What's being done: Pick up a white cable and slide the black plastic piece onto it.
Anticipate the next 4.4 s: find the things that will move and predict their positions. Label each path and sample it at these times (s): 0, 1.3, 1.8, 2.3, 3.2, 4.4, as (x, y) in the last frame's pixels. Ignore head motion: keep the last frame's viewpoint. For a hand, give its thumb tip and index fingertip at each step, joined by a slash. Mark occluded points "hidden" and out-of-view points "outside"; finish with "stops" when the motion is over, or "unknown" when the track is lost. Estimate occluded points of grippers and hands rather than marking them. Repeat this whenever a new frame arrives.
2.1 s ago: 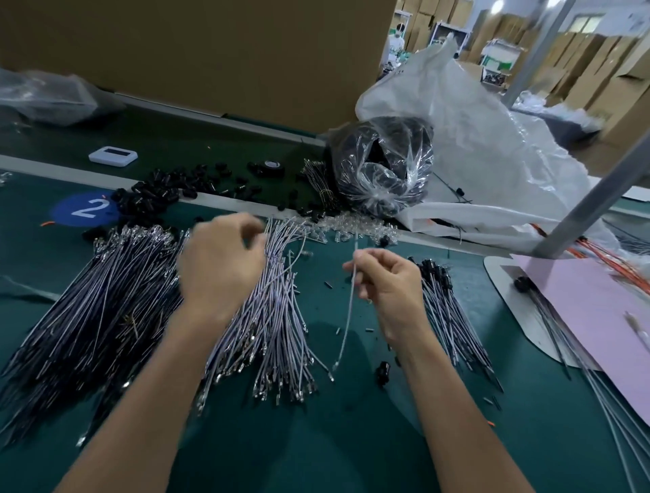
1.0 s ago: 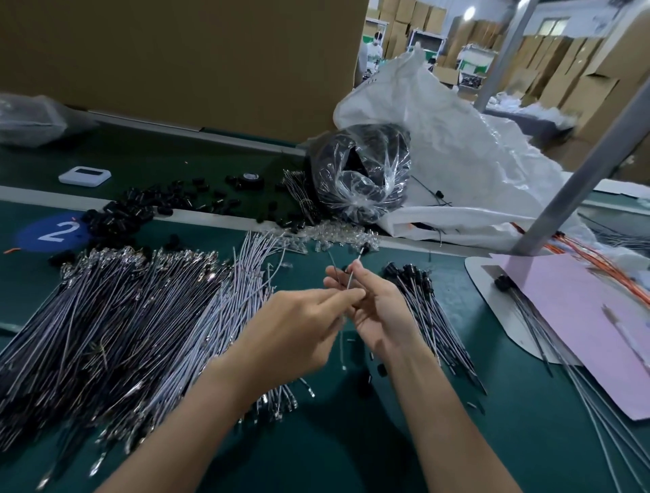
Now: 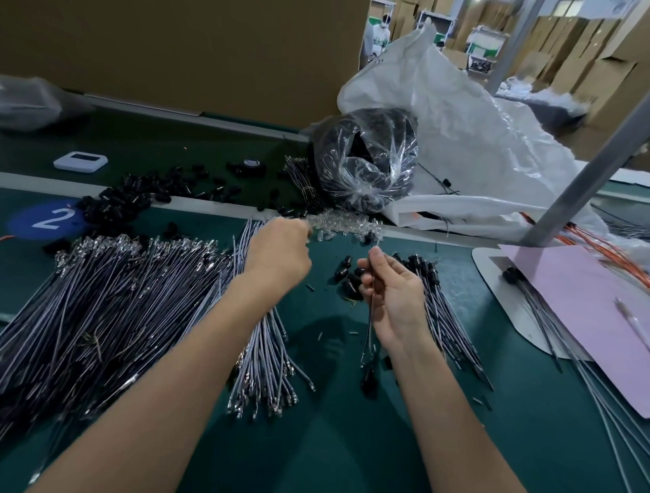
white cable: (370, 320) (342, 252) (338, 253) (328, 263) (330, 254) (305, 253)
black cable: (371, 320) (334, 257) (332, 262) (327, 270) (323, 266) (332, 269)
black plastic socket: hidden (312, 249) (315, 261) (316, 267) (303, 251) (322, 261)
left hand: (299, 245)/(305, 233) (315, 260)/(313, 241) (320, 268)/(322, 249) (323, 275)/(321, 252) (295, 251)/(295, 241) (312, 260)/(311, 244)
right hand: (368, 251)/(366, 255) (341, 256)/(341, 261) (338, 259)/(337, 264) (329, 268)/(328, 268) (331, 262)/(330, 262) (323, 269)/(333, 255)

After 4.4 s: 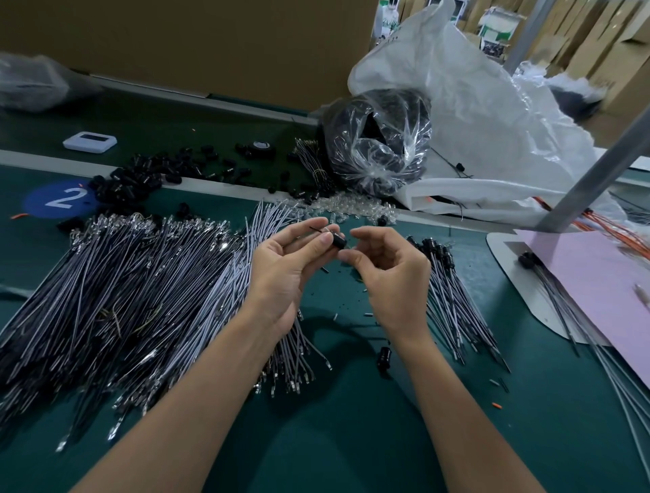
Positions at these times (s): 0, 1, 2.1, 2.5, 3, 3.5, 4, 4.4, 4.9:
white cable: (321, 233) (319, 231) (340, 303) (342, 302) (340, 302) (338, 304) (338, 302) (329, 323) (328, 325)
black cable: (348, 249) (321, 230) (333, 298) (343, 295) (342, 297) (333, 294) (343, 257) stops
black plastic socket: (338, 241) (351, 250) (331, 251) (341, 245) (334, 243) stops
left hand: (329, 239)/(327, 224) (286, 214)/(290, 208) (338, 238)/(340, 228) (349, 238)/(354, 231) (338, 228)/(334, 219) (336, 226)/(328, 223) (329, 228)/(327, 220) stops
right hand: (339, 250)/(349, 235) (342, 255)/(351, 248) (323, 263)/(330, 252) (331, 256)/(331, 259) (327, 259)/(332, 257) (326, 259)/(329, 260) (334, 254)/(329, 252) stops

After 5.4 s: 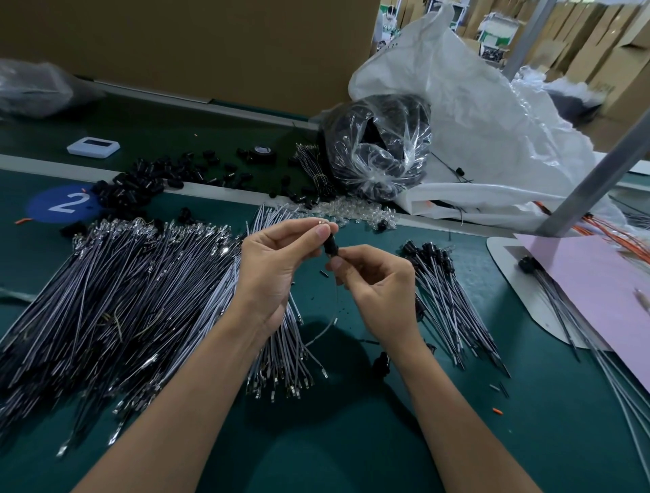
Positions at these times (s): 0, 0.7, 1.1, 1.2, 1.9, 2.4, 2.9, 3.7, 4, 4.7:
white cable: (327, 328) (341, 309) (345, 303) (345, 303) (344, 305) (343, 301) (341, 298) (321, 285) (298, 279) (307, 308)
black cable: (340, 261) hidden hidden hidden hidden hidden hidden (334, 297) (295, 279) (295, 308)
black plastic socket: (330, 246) (332, 251) (341, 246) (340, 246) (344, 239) (339, 238) (339, 237) (296, 201) (304, 222) (329, 244)
left hand: (330, 234)/(331, 225) (335, 238)/(335, 229) (336, 243)/(339, 230) (334, 243)/(338, 232) (354, 255)/(353, 228) (351, 255)/(354, 228) (352, 251)/(354, 224) (312, 211)/(320, 207) (312, 233)/(315, 235) (337, 257)/(337, 245)
right hand: (332, 260)/(330, 257) (334, 260)/(329, 259) (341, 255)/(332, 254) (340, 256)/(331, 252) (340, 255)/(335, 254) (339, 254)/(332, 259) (334, 252)/(326, 263) (308, 265)/(296, 269) (343, 234)/(337, 259) (335, 221)/(339, 213)

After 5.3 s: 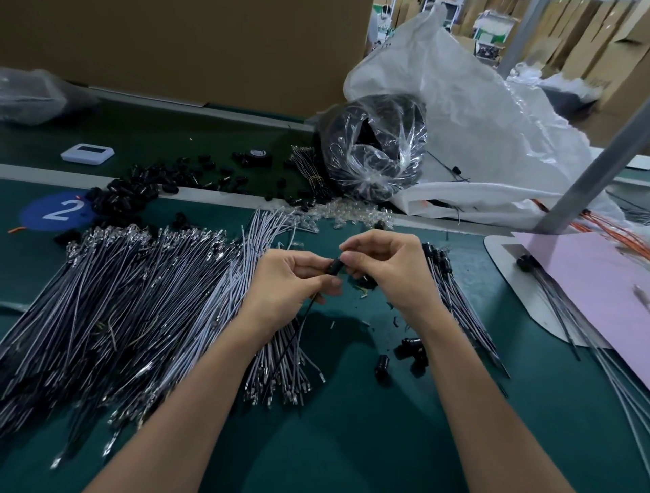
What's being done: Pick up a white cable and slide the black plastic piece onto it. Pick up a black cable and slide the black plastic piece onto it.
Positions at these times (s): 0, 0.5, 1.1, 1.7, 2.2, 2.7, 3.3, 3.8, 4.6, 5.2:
white cable: (303, 330) (299, 342) (298, 349) (315, 323) hidden hidden hidden hidden hidden hidden
black cable: (297, 330) (287, 347) (286, 353) (308, 321) hidden hidden hidden hidden hidden hidden
black plastic socket: (334, 267) (340, 274) (341, 277) (352, 253) (449, 245) hidden hidden hidden hidden hidden
black plastic socket: hidden hidden hidden hidden (359, 279) (359, 276) (359, 272) (330, 264) (246, 221) (265, 222)
white cable: hidden hidden hidden hidden hidden hidden hidden hidden (281, 252) (303, 210)
left hand: (339, 286)/(342, 268) (344, 287)/(346, 272) (344, 289)/(349, 277) (349, 259)/(351, 255) (224, 206)/(276, 225) (261, 215)/(282, 225) (309, 238)/(314, 239) (343, 274)/(345, 247) (260, 226)/(229, 210) (279, 229)/(268, 212)
right hand: (340, 258)/(341, 252) (353, 268)/(345, 262) (349, 276)/(341, 270) (360, 240)/(351, 243) (457, 212)/(451, 211) (355, 262)/(348, 251) (370, 282)/(359, 261) (338, 264)/(331, 260) (279, 243)/(293, 246) (297, 213)/(296, 214)

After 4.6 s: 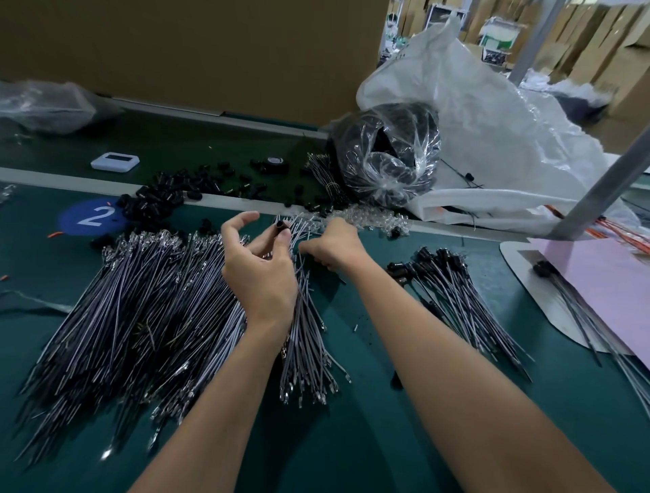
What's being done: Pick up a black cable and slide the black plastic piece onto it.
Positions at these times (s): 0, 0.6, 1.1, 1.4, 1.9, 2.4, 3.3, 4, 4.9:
black plastic socket: (281, 227) (299, 228) (321, 235) (320, 236) (269, 212) (323, 246) (323, 244) (324, 246) (353, 256)
white cable: (303, 256) (326, 216) (381, 275) (382, 279) (326, 188) hidden hidden hidden hidden
white cable: hidden hidden hidden hidden hidden (316, 325) (390, 252) (398, 250) (383, 263)
left hand: (287, 231)/(259, 216) (304, 234)/(295, 218) (323, 242)/(325, 223) (322, 243)/(325, 224) (275, 213)/(270, 195) (326, 248)/(334, 232) (326, 248)/(325, 225) (327, 250)/(322, 224) (356, 265)/(345, 243)
right hand: (300, 248)/(314, 250) (320, 219)/(319, 219) (418, 205)/(411, 204) (417, 213)/(413, 213) (324, 202)/(324, 214) (311, 317)/(323, 324) (397, 253)/(391, 254) (403, 252)/(399, 254) (388, 265)/(383, 264)

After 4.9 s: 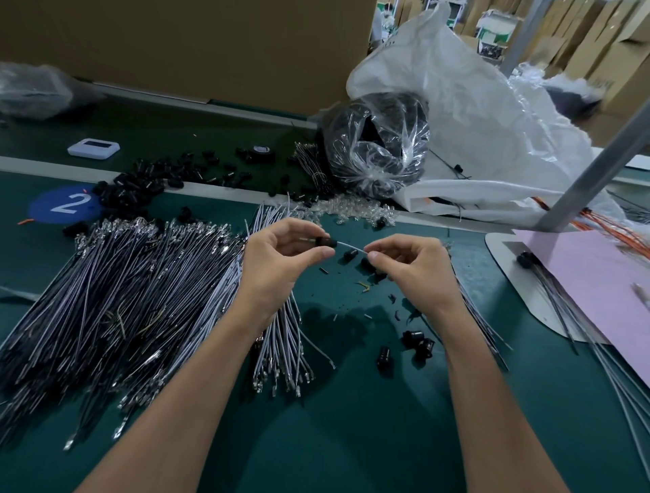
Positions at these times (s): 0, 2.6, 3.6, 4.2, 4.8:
black plastic socket: (326, 243) hidden (327, 238) (337, 248) (361, 246)
white cable: (364, 252) hidden (299, 233) (309, 234) (317, 233)
black cable: hidden hidden (214, 288) (229, 280) (315, 227)
left hand: (335, 254)/(324, 231) (331, 255)/(330, 249) (321, 235)/(321, 230) (330, 237)/(334, 239) (265, 211)/(276, 214)
right hand: (369, 254)/(364, 253) (223, 165)/(207, 148) (348, 239)/(348, 241) (334, 255)/(336, 237) (356, 253)/(363, 251)

